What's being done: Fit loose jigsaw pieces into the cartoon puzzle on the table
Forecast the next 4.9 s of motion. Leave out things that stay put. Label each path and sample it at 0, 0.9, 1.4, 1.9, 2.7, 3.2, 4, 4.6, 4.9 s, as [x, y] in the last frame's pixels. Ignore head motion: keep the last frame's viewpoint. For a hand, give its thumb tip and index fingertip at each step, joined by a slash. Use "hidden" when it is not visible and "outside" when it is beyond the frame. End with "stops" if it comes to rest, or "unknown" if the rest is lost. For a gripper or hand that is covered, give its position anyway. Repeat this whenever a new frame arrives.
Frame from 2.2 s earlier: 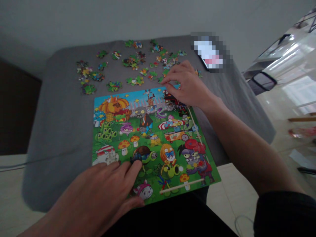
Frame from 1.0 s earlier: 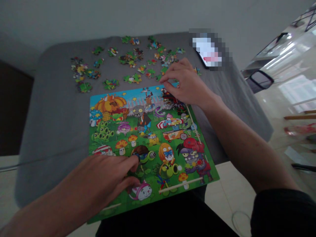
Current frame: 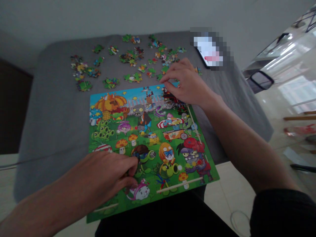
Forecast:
dark green and blue jigsaw piece: [115, 82] [115, 82] [115, 82] [115, 82] [115, 80] [163, 178] [165, 181] [164, 185] [164, 184]
left hand: [132, 181]/[124, 182] [134, 180]/[128, 184] [135, 180]/[129, 188] [127, 139]/[124, 145] [113, 79]/[113, 83] [159, 173]/[156, 179] [161, 175]/[164, 181] [163, 175]/[161, 183] [160, 175]/[160, 174]
right hand: [160, 85]/[159, 87] [160, 86]/[159, 88] [161, 86]/[160, 88] [165, 84]/[159, 87] [166, 82]/[159, 86] [162, 83]/[157, 84] [162, 82]/[159, 85] stops

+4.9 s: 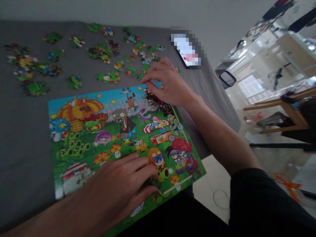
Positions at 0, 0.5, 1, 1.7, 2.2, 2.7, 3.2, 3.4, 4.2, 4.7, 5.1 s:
left hand: [152, 184]/[152, 184] [156, 174]/[146, 181] [149, 178]/[151, 177] [145, 163]/[144, 168] [138, 191]/[154, 179] [138, 193]/[158, 174] [144, 198]/[154, 171] [138, 164]/[141, 154] [115, 87]/[115, 77] [107, 85]/[106, 71] [52, 73]/[59, 68]
right hand: [142, 83]/[140, 87] [144, 85]/[139, 86] [142, 85]/[140, 88] [144, 85]/[140, 88] [144, 86]/[141, 89] [143, 85]/[141, 88] [150, 77]/[143, 79] [156, 74]/[146, 66] [146, 89]/[140, 88] [145, 90]/[139, 89] [147, 88]/[142, 89]

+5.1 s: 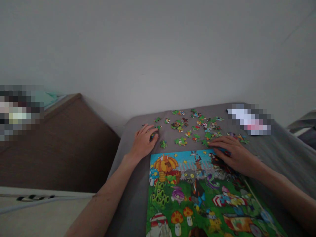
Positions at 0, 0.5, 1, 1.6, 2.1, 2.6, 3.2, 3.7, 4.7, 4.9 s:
pink and purple jigsaw piece: [148, 130] [148, 130] hidden hidden hidden [149, 129] [145, 125] [142, 123] [180, 196] [183, 200]
left hand: [156, 135]/[158, 131] [137, 130]/[142, 125] [149, 132]/[150, 129] [154, 138]/[152, 132] [153, 133]/[150, 126] [154, 127]/[153, 123] [145, 124]/[143, 118] [143, 125]/[141, 117] [179, 193]/[181, 199] [182, 200]/[183, 204]
right hand: [213, 149]/[207, 147] [214, 148]/[208, 147] [214, 150]/[207, 149] [212, 145]/[206, 144] [167, 122]/[163, 117] [162, 125]/[159, 126] [163, 129]/[159, 127] [159, 125]/[158, 121] [218, 135]/[210, 133] [219, 139]/[211, 138]

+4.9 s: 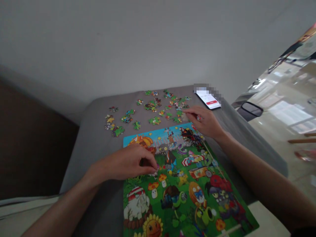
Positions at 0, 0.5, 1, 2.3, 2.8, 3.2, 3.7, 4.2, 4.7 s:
left hand: [156, 172]/[158, 174] [157, 169]/[153, 170] [148, 170]/[144, 165] [154, 172]/[148, 168] [158, 180]/[151, 170] [157, 173]/[152, 168] [152, 168]/[150, 168] [116, 119]/[121, 117] [107, 118]/[107, 117]
right hand: [187, 115]/[180, 115] [185, 117]/[178, 118] [166, 166]/[159, 168] [165, 183]/[161, 182] [164, 180]/[158, 180] [164, 178]/[160, 181] [163, 190]/[153, 186] [165, 164]/[153, 159] [173, 138]/[166, 139]

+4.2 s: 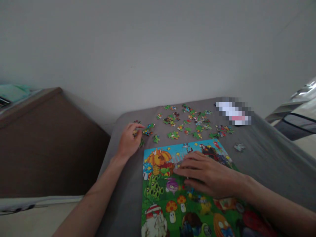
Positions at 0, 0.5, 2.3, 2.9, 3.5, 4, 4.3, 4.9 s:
white and multicolored jigsaw piece: [159, 117] [159, 117] [162, 115] [212, 161] [220, 180] [218, 176] [217, 174] [223, 169]
left hand: [139, 131]/[143, 129] [132, 130]/[132, 128] [163, 113]/[160, 110] [198, 155]/[192, 155] [207, 182]/[211, 178] [208, 180]/[209, 176] [207, 180]/[206, 174] [217, 174]/[209, 166]
right hand: [184, 183]/[172, 175] [193, 155]/[186, 155] [197, 145]/[189, 146] [204, 134]/[194, 135] [205, 145]/[202, 146] [212, 174]/[212, 173] [213, 174]/[213, 178] [209, 173]/[208, 171]

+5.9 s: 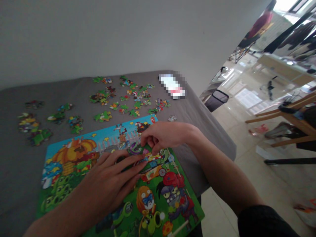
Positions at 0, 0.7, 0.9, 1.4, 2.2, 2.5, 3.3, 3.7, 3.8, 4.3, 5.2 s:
gray jigsaw piece: [172, 118] [172, 118] [172, 118] [172, 118] [172, 118] [172, 118] hidden hidden hidden hidden [160, 145]
left hand: [138, 172]/[147, 163] [138, 172]/[147, 163] [143, 172]/[151, 160] [147, 172]/[153, 160] [146, 172]/[155, 161] [145, 172]/[153, 160] [147, 174]/[153, 161] [146, 173]/[154, 160] [146, 174]/[154, 160] [98, 152]/[114, 141] [129, 183]/[144, 166]
right hand: [152, 155]/[145, 150] [146, 146]/[135, 135] [143, 147]/[130, 133] [161, 158]/[156, 148] [161, 153]/[155, 151] [156, 152]/[153, 147] [147, 123]/[146, 125] [149, 121]/[147, 123] [148, 119]/[146, 121] [152, 107]/[147, 103] [159, 142]/[158, 139]

